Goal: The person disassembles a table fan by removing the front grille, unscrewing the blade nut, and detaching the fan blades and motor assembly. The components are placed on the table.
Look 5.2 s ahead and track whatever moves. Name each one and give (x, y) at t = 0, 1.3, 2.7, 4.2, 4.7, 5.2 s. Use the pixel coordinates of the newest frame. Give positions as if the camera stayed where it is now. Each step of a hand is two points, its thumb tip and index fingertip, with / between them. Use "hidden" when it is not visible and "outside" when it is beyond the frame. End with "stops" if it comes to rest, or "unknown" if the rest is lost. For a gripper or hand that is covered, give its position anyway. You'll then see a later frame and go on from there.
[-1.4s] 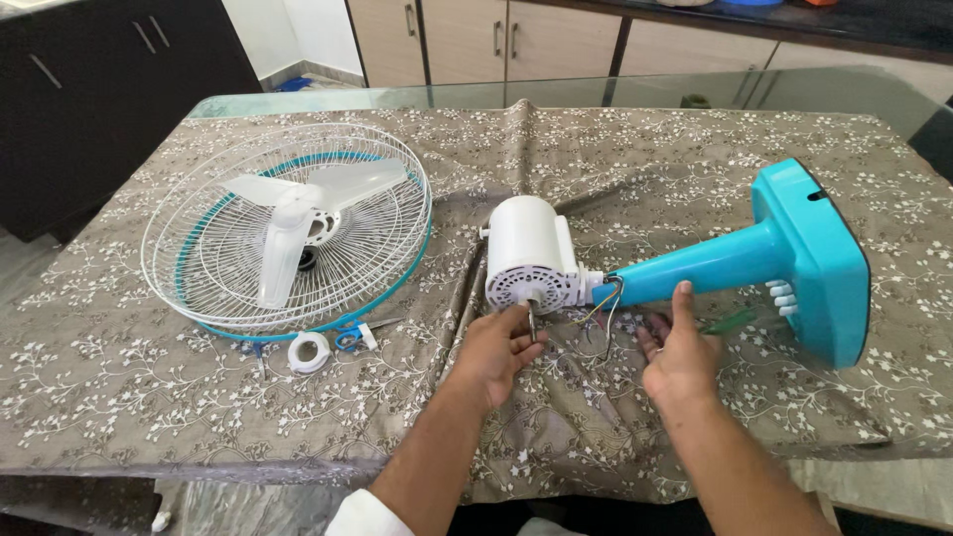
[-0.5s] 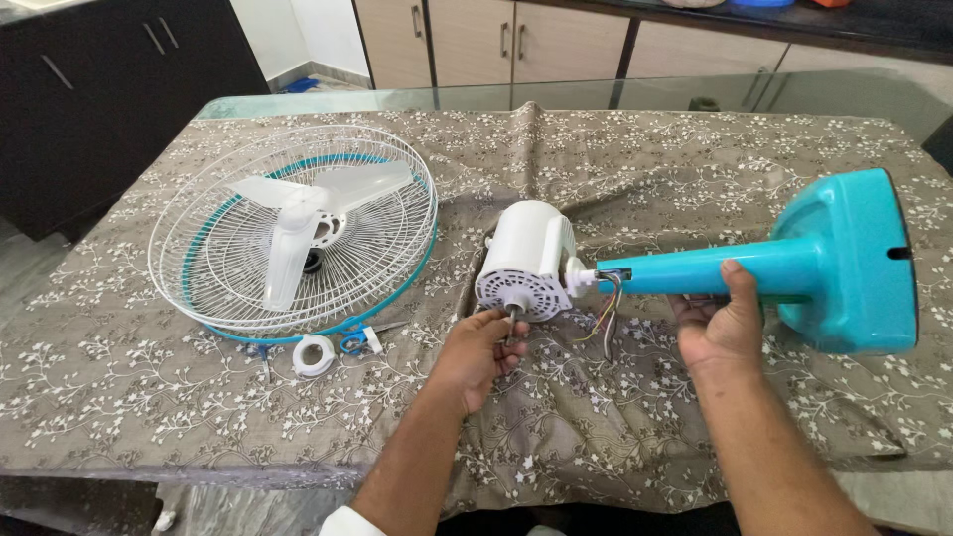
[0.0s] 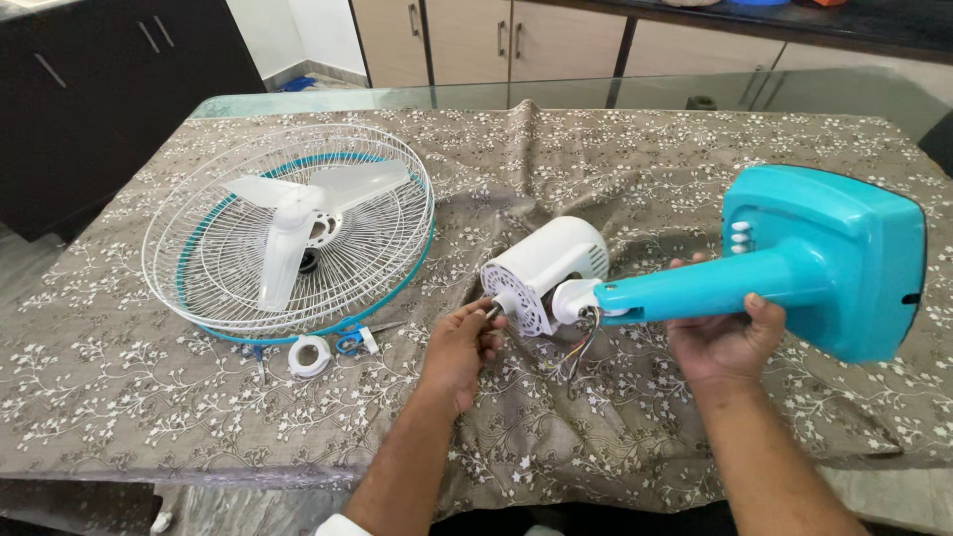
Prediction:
teal fan stand with white motor: (700, 289) (680, 308) stops
green-handled screwdriver: hidden (744, 325) (758, 321) (636, 302) (629, 295) (617, 299)
left hand: (482, 312)/(496, 301) (468, 310)/(490, 326) (558, 351)/(524, 349) (575, 338)/(604, 356) (578, 344)/(604, 355) (579, 345)/(604, 350)
right hand: (750, 294)/(725, 252) (706, 300)/(713, 300) (756, 316)/(733, 312) (622, 302)/(630, 278) (611, 298)/(650, 251) (592, 304)/(627, 255)

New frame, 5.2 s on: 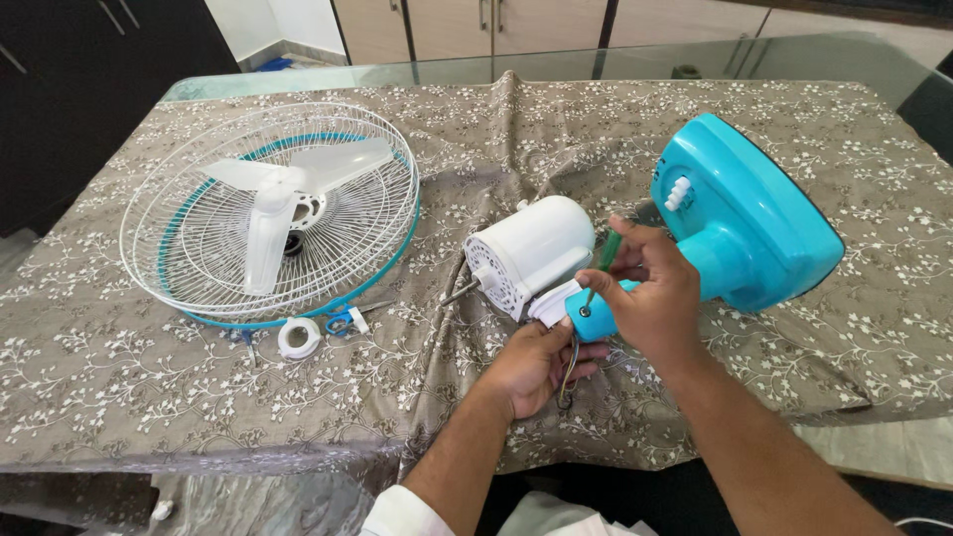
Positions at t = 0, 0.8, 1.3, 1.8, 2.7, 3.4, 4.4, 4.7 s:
green-handled screwdriver: (603, 268) (603, 276) (604, 281) (607, 276) (606, 276) (685, 277) hidden hidden
left hand: (568, 317)/(592, 322) (567, 317)/(589, 318) (570, 321)/(589, 320) (568, 319)/(590, 323) (568, 319)/(588, 323) (566, 318)/(590, 333) (546, 301)/(589, 320) (544, 302)/(592, 323)
right hand: (578, 274)/(612, 223) (589, 276)/(615, 242) (591, 277)/(609, 245) (603, 272)/(615, 246) (604, 276)/(612, 241) (664, 275)/(660, 258) (602, 317)/(604, 301) (593, 320)/(592, 297)

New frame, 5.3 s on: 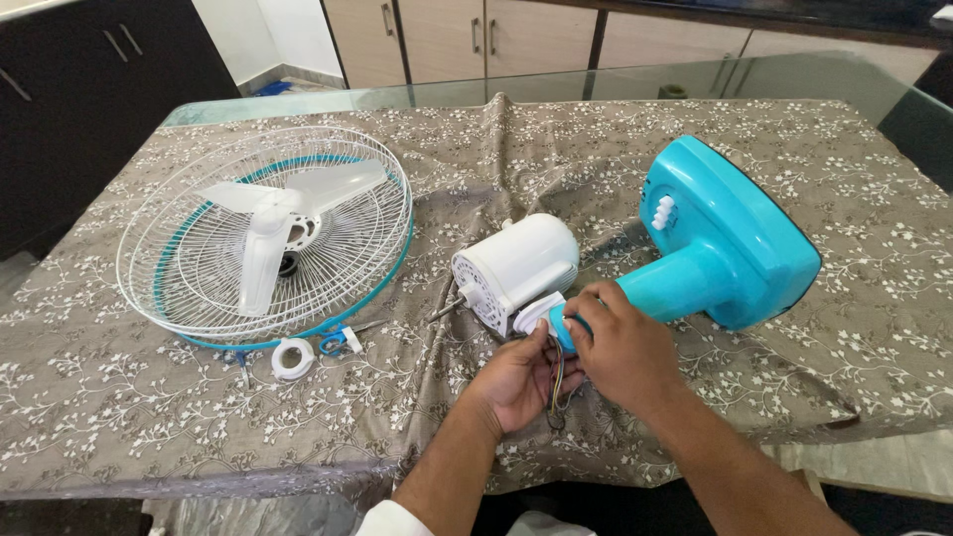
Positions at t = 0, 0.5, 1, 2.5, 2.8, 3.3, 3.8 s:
green-handled screwdriver: hidden hidden hidden (602, 417) (602, 426) (592, 385) (591, 381)
long metal bolt: (594, 327) (614, 330) (612, 345) (579, 377) (578, 383) (463, 365) (367, 350)
left hand: (541, 318)/(574, 333) (545, 328)/(571, 342) (542, 358)/(548, 374) (546, 363)/(556, 357) (600, 404)/(579, 365) (449, 321)/(441, 348) (381, 358)/(357, 345)
right hand: (567, 325)/(573, 312) (628, 317)/(619, 318) (622, 330)/(607, 338) (584, 360)/(573, 377) (580, 365)/(567, 380) (568, 381)/(566, 386) (568, 381)/(565, 383)

